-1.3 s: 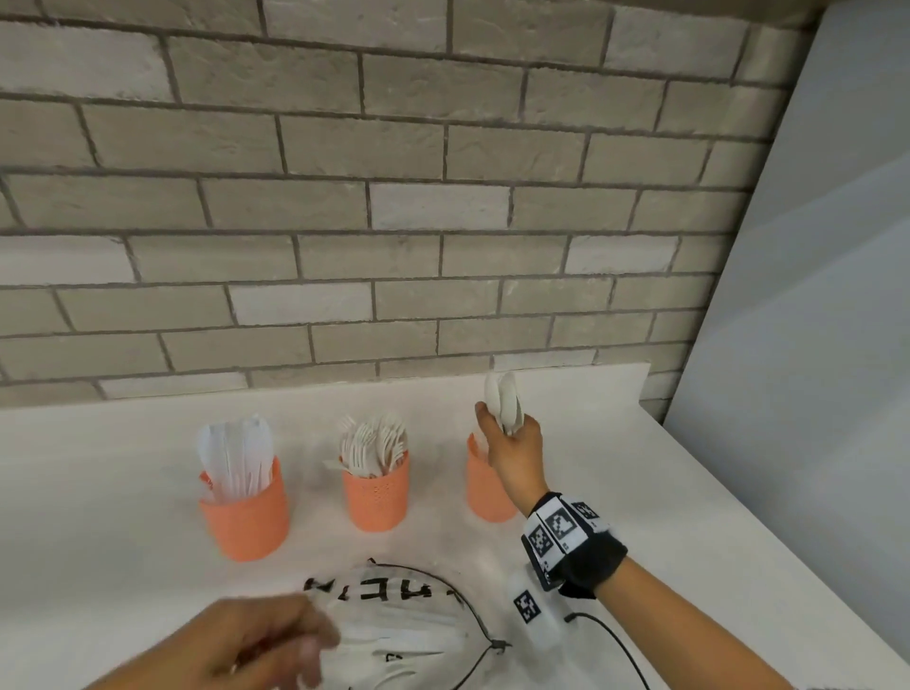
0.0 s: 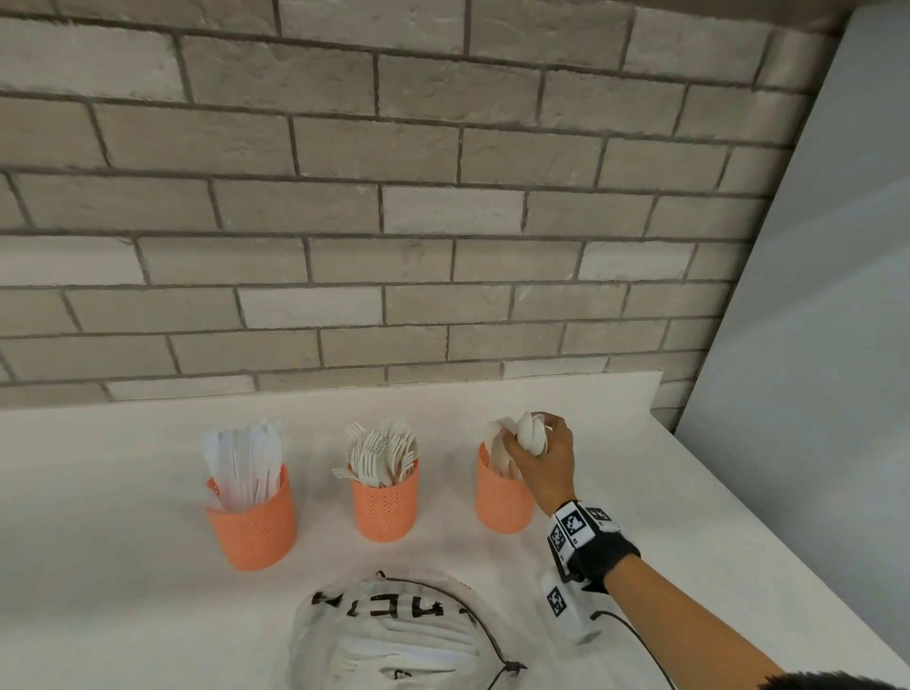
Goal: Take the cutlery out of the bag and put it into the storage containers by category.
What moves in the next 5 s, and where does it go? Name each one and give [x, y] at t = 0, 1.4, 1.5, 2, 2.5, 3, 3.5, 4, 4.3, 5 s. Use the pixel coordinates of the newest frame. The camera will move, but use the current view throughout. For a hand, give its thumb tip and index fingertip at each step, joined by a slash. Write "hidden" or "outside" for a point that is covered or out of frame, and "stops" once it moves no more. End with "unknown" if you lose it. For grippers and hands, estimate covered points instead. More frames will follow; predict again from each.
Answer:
clear plastic bag with black print: [401, 640] [401, 640] [401, 640] [401, 640] [401, 640] [401, 640] [401, 640] [401, 640] [389, 633] [376, 625]
bunch of white plastic cutlery: [404, 649] [404, 649] [404, 649] hidden hidden hidden hidden hidden [392, 618] [383, 615]

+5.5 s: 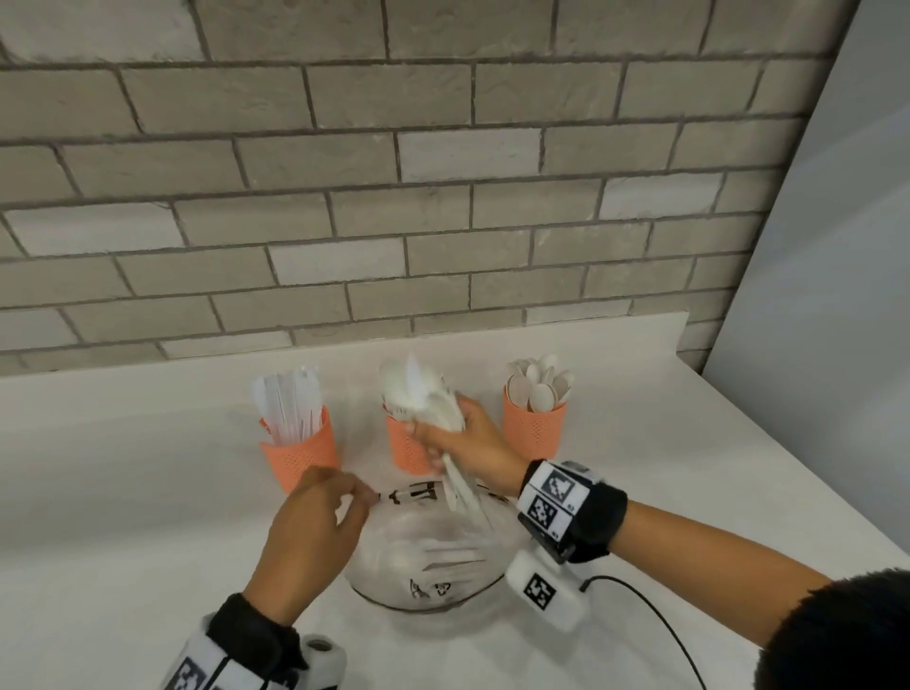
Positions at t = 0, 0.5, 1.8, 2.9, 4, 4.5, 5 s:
bunch of white plastic cutlery: [438, 424] [444, 358] [447, 387] [452, 412] [454, 399] [458, 393] [452, 385]
white plastic knife: hidden [454, 300] [415, 310] [305, 406] hidden hidden hidden
few white plastic forks: hidden hidden hidden hidden hidden [422, 400] [412, 331]
left hand: [368, 490]/[383, 497] [425, 415]/[454, 407] [411, 283]/[414, 292] [292, 390]/[294, 370] [403, 357]/[403, 357] [420, 382]/[411, 394] [431, 357]/[430, 355]
right hand: [405, 428]/[406, 412] [417, 353]/[425, 352] [420, 406]/[427, 415] [427, 396]/[428, 420] [440, 429]/[449, 425] [426, 420]/[449, 415] [453, 399]/[465, 393]

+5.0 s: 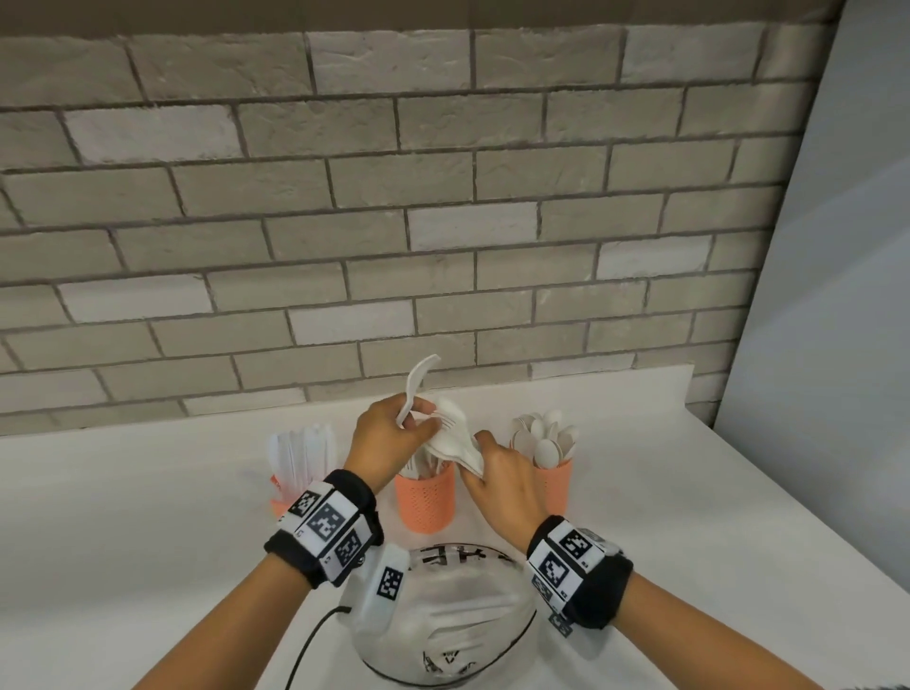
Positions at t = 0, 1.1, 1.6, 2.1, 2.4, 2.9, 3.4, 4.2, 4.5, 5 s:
bunch of white plastic cutlery: [456, 441] [455, 447] [494, 442] [512, 427] [518, 427] [515, 426] [516, 425] [527, 427] [546, 407] hidden
few white plastic forks: [418, 390] [385, 373] [365, 410] [369, 356] [404, 370] [426, 399] [421, 431] [423, 438] [424, 441] hidden
left hand: [436, 414]/[435, 413] [392, 353]/[403, 352] [390, 406]/[397, 425] [386, 332]/[397, 348] [424, 355]/[432, 372] [435, 381]/[437, 384] [420, 416]/[418, 397] [456, 433]/[436, 407] [431, 384]/[436, 377] unknown
right hand: [457, 456]/[470, 449] [446, 465]/[462, 480] [474, 429]/[475, 458] [488, 419]/[500, 444] [493, 418]/[505, 442] [492, 418]/[506, 446] [493, 417]/[505, 444] [498, 409]/[511, 439] [518, 389]/[530, 404] unknown

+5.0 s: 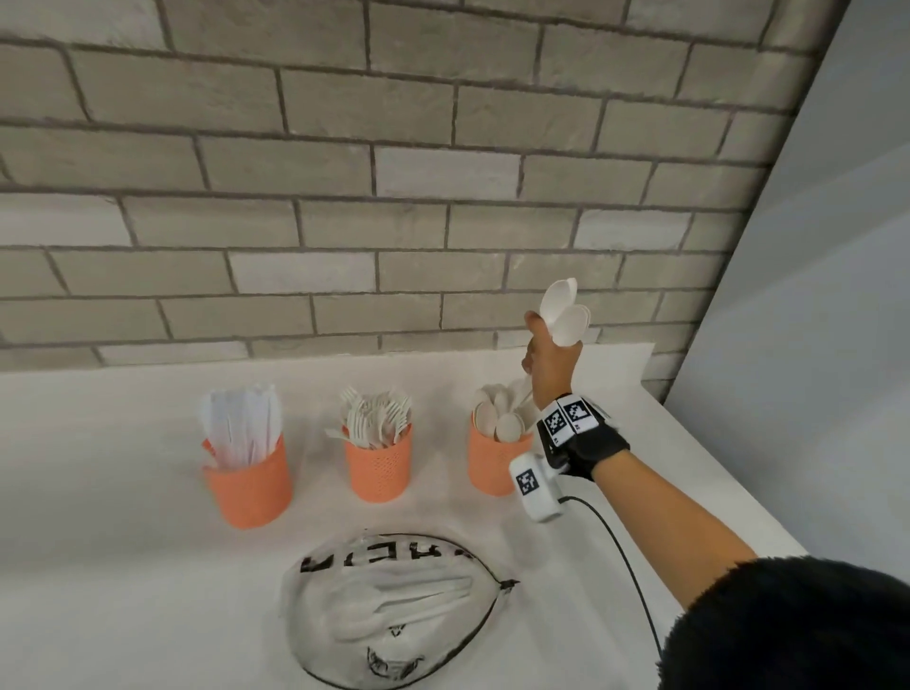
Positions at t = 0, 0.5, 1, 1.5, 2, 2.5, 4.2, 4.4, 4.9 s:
small bunch of white plastic cutlery: [398, 602] [398, 602] [398, 602] [398, 602] [398, 602] [398, 602] hidden [368, 602] [408, 534]

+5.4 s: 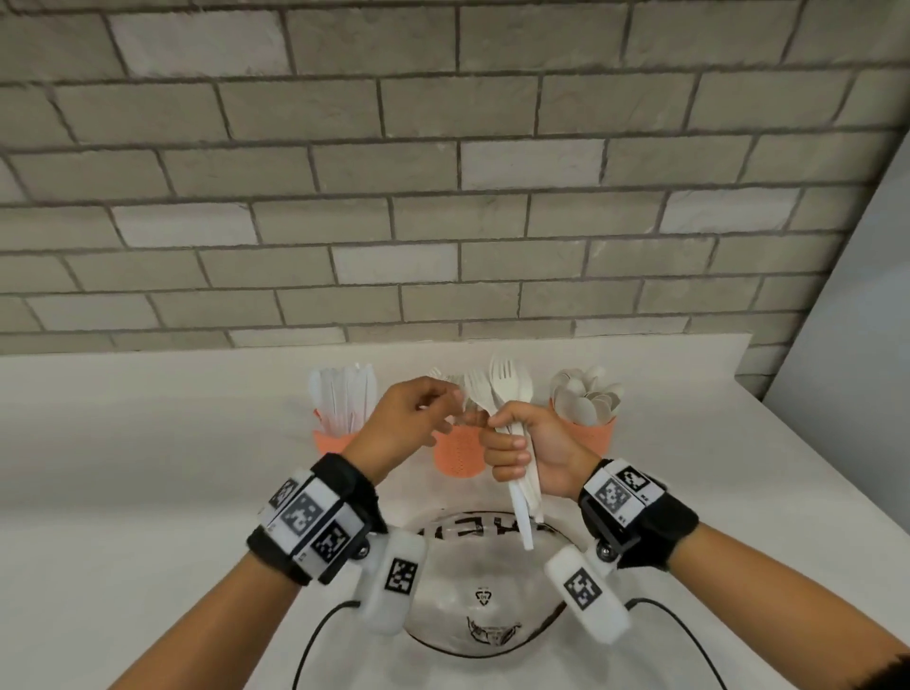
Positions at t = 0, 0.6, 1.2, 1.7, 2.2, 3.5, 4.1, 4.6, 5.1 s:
small bunch of white plastic cutlery: [516, 444] [516, 440] [508, 436] [523, 425] [523, 418] [510, 430] [509, 450] [516, 426] [471, 415]
white plastic knife: hidden hidden [487, 442] [340, 318] [343, 392] hidden hidden hidden hidden
white plastic spoon: hidden hidden hidden hidden hidden [498, 390] [502, 387] [505, 385] [566, 401]
left hand: [462, 388]/[468, 394] [489, 390]/[486, 384] [467, 386]/[472, 386] [332, 287]/[332, 257] [337, 373]/[339, 351] [476, 345]/[490, 382] [515, 382]/[503, 408] [484, 367]/[500, 392] [460, 372]/[468, 375]
right hand: [482, 423]/[466, 420] [481, 427]/[467, 421] [478, 416]/[454, 423] [489, 414]/[473, 407] [490, 397]/[468, 394] [473, 418]/[467, 422] [470, 406]/[466, 438] [490, 380]/[482, 413] [553, 375]/[529, 379]

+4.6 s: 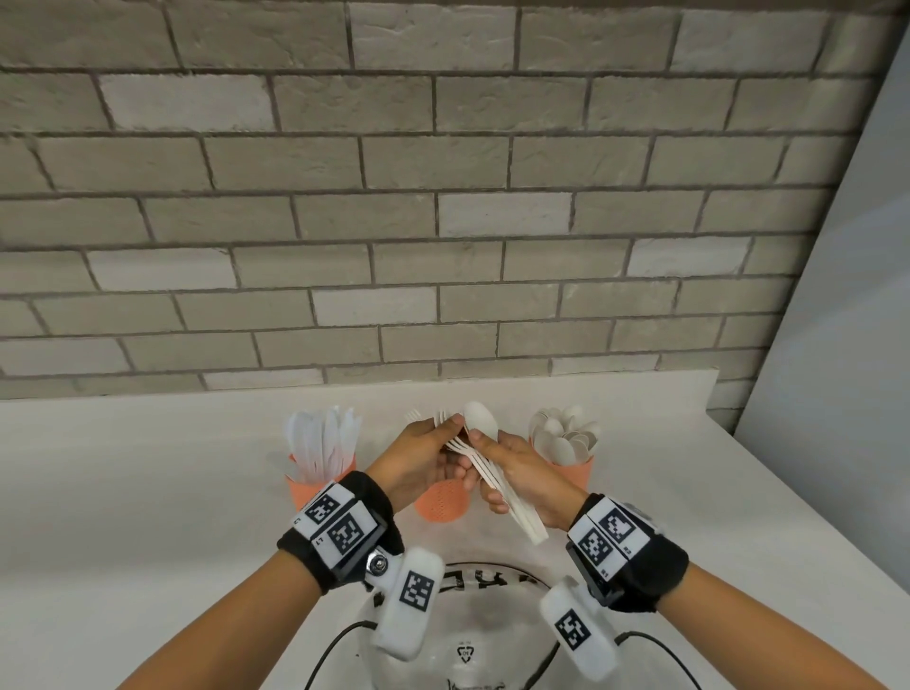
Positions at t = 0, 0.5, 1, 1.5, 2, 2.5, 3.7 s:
small bunch of white plastic cutlery: [495, 472] [450, 461] [409, 355] [439, 391] [441, 411] [454, 437] hidden
white plastic spoon: [483, 430] [544, 445] [609, 362] [599, 383] [577, 406] [567, 428] hidden
left hand: [463, 412]/[479, 437] [439, 417]/[447, 420] [395, 327]/[403, 329] [438, 359]/[447, 361] [440, 384]/[446, 383] [454, 410]/[454, 379] [474, 422]/[466, 408]
right hand: [469, 425]/[461, 459] [530, 418]/[508, 422] [614, 354]/[600, 338] [602, 370]/[591, 360] [578, 402]/[566, 400] [574, 408]/[575, 376] [522, 421]/[524, 397]

